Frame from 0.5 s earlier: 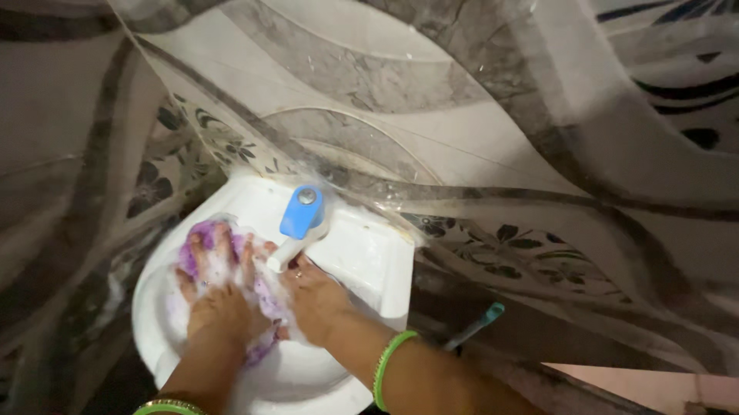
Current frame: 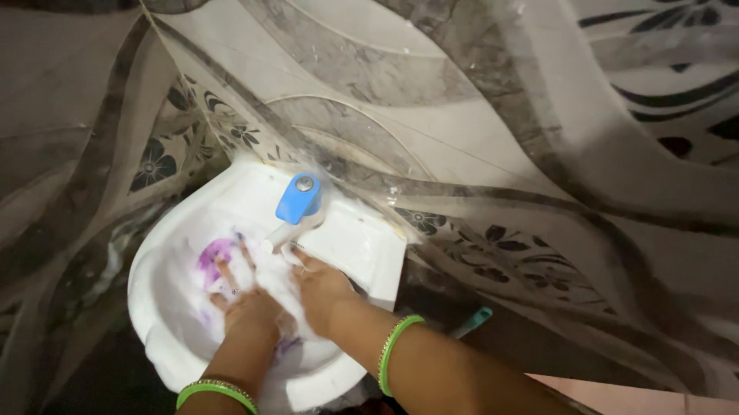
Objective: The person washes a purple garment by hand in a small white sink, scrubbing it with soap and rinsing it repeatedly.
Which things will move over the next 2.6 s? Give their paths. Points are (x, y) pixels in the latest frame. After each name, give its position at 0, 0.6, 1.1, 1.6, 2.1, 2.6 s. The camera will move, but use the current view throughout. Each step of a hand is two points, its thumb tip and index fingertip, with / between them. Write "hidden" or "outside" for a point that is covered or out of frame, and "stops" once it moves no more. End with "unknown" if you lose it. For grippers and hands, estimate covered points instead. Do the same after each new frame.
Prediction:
soapy purple garment: (252, 286) (281, 311) (252, 286) (243, 276) (272, 292) (295, 342)
left hand: (278, 313)/(259, 299) (292, 338)/(281, 317) (284, 326)/(272, 305) (275, 309)/(262, 288) (287, 328)/(277, 311) (303, 358)/(295, 343)
right hand: (310, 306)/(298, 280) (325, 329)/(315, 302) (311, 314)/(300, 291) (305, 300)/(296, 279) (332, 320)/(330, 310) (305, 403)/(323, 339)

